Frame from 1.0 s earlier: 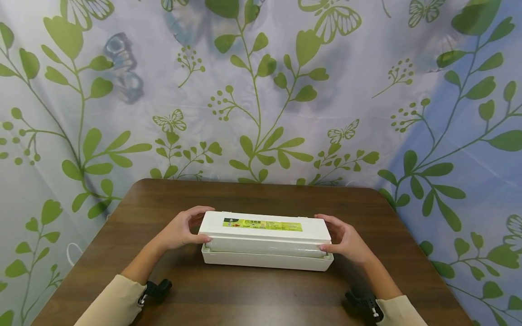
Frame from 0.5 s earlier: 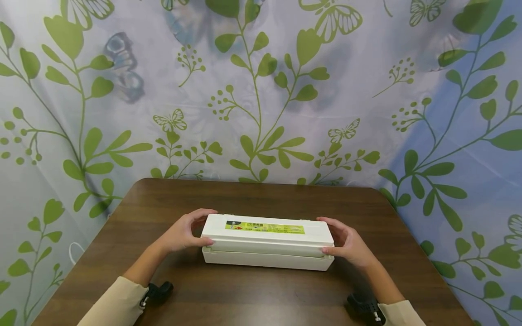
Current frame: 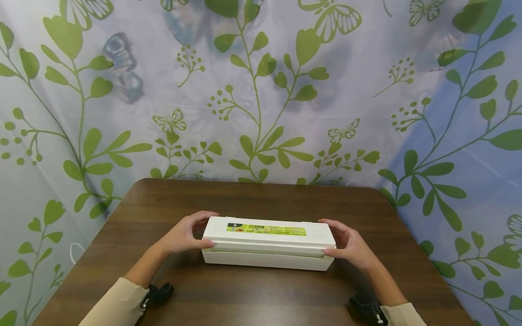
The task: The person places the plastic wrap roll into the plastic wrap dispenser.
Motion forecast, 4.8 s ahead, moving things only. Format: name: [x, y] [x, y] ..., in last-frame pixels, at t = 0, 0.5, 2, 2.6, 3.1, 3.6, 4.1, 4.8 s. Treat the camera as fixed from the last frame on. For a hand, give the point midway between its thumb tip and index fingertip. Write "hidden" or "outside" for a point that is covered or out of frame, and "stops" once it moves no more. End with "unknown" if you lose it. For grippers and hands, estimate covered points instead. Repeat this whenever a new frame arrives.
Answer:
left hand: [219, 230] [219, 233] [217, 239] stops

